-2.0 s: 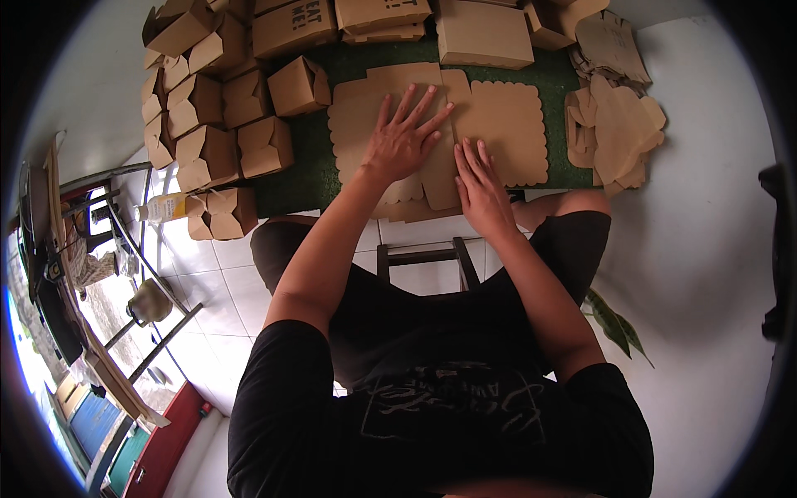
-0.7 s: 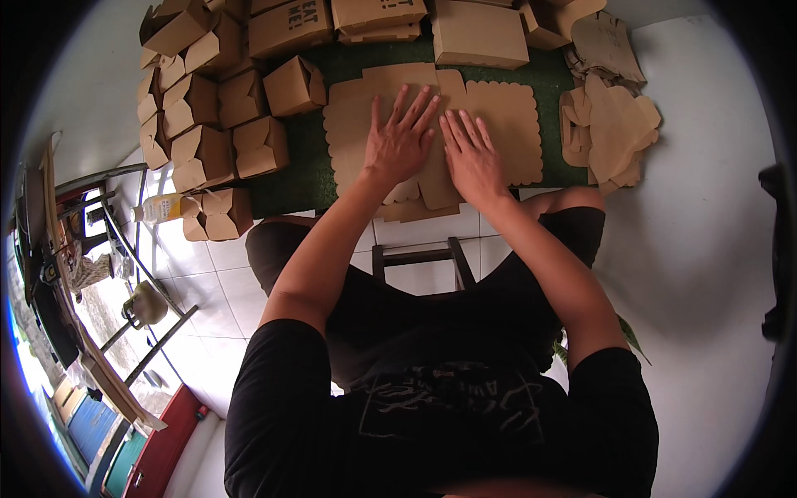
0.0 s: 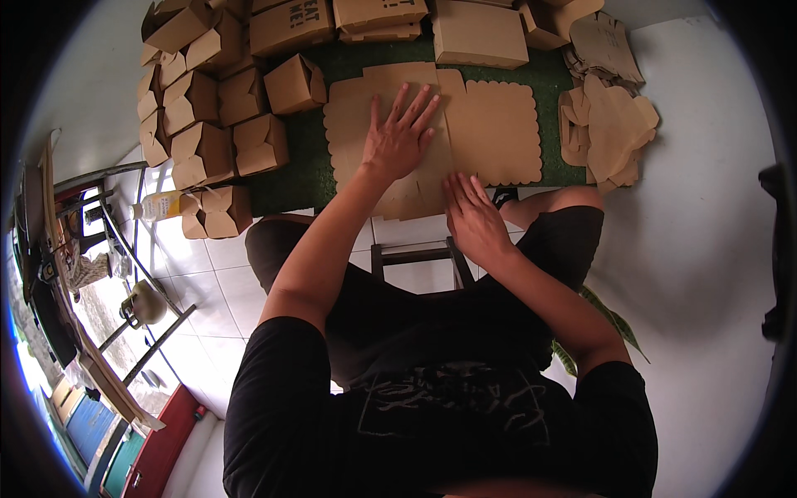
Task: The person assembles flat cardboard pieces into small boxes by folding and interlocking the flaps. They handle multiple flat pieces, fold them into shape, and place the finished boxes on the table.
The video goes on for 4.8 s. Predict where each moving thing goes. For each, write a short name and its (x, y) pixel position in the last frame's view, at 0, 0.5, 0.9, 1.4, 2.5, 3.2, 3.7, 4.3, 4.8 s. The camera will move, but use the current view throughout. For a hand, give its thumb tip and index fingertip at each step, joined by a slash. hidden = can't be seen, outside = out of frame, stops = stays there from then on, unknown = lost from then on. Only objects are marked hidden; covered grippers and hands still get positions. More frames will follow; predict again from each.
flat brown cardboard box blank with scalloped lid: (402, 138) (402, 138) (402, 138) (402, 138) (393, 141) (403, 142) (424, 150) (437, 141) (438, 135)
right hand: (450, 209)/(449, 181) (449, 131)/(447, 101) (445, 134)/(443, 104) (451, 192)/(455, 158) (423, 195)/(436, 137) (439, 195)/(427, 150) (491, 178)/(497, 157) (511, 172)/(504, 168) (505, 163)/(507, 160)

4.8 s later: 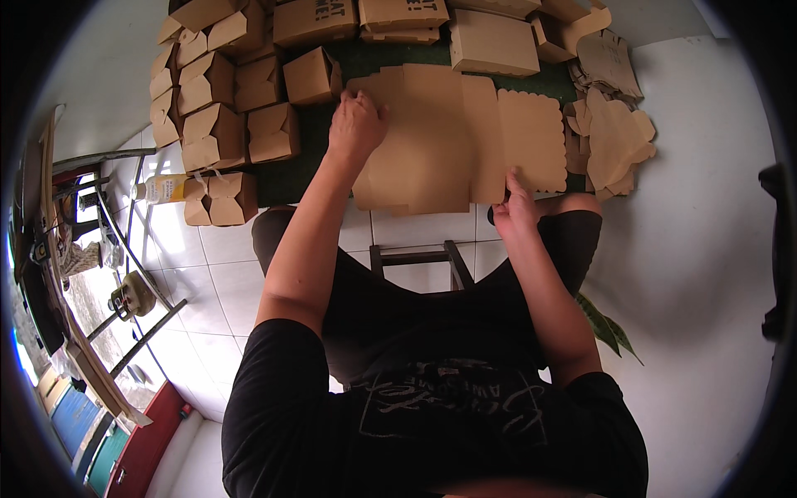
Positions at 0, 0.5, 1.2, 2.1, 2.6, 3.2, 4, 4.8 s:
left hand: (385, 110)/(361, 99) (384, 109)/(357, 102) (390, 112)/(357, 94) (395, 98)/(398, 84) (376, 113)/(389, 89) (389, 110)/(390, 85) (433, 127)/(421, 90) (433, 133)/(426, 95)
right hand: (509, 168)/(510, 166) (491, 187)/(504, 211) (436, 147)/(436, 117) unknown

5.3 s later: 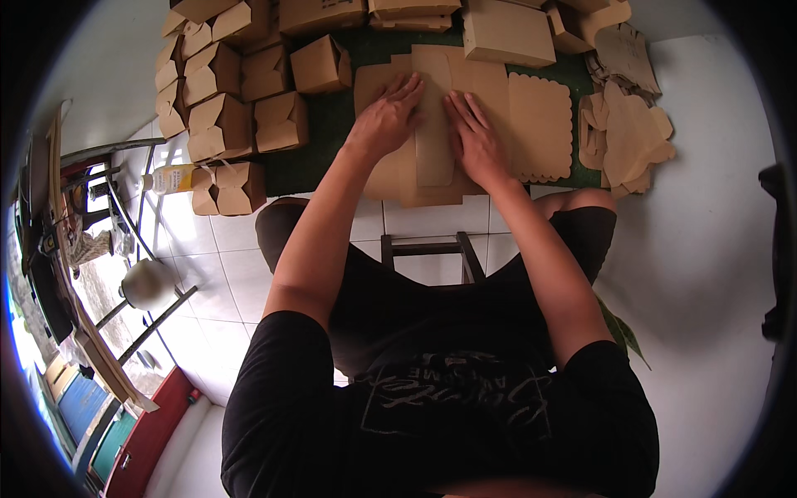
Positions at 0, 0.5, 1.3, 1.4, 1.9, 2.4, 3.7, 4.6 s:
left hand: (422, 115)/(420, 82) (421, 117)/(420, 85) (424, 174)/(423, 140) (426, 185)/(424, 151) (430, 194)/(424, 169) (430, 193)/(423, 170) (429, 189)/(424, 168) (418, 104)/(400, 59)
right hand: (455, 129)/(448, 99) (453, 127)/(446, 94) (439, 118)/(435, 88) (440, 118)/(435, 88) (425, 148)/(418, 118) (421, 116)/(418, 88) (426, 107)/(409, 89) (471, 157)/(463, 123)

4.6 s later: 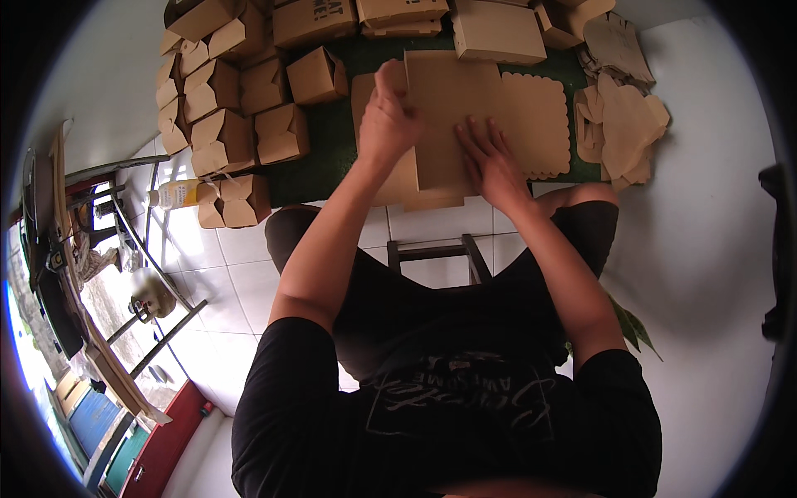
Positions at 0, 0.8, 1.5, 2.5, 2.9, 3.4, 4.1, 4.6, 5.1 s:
flat brown cardboard box blank with scalloped lid: (458, 124) (449, 139) (451, 142) (455, 153) (454, 151) (452, 141) stops
left hand: (414, 109)/(393, 66) (388, 117)/(376, 88) (385, 125)/(377, 85) (414, 115)/(411, 85) (412, 115)/(410, 86) (410, 105)/(403, 84) (413, 137)/(420, 112) (411, 126)/(417, 106) (429, 139)/(416, 105)
right hand: (470, 159)/(459, 126) (465, 125)/(461, 100) (444, 109)/(427, 65) (462, 103)/(461, 82) (462, 106)/(471, 90) (451, 91)/(451, 78) (455, 113)/(451, 93) (441, 130)/(426, 99) (441, 133)/(438, 99)

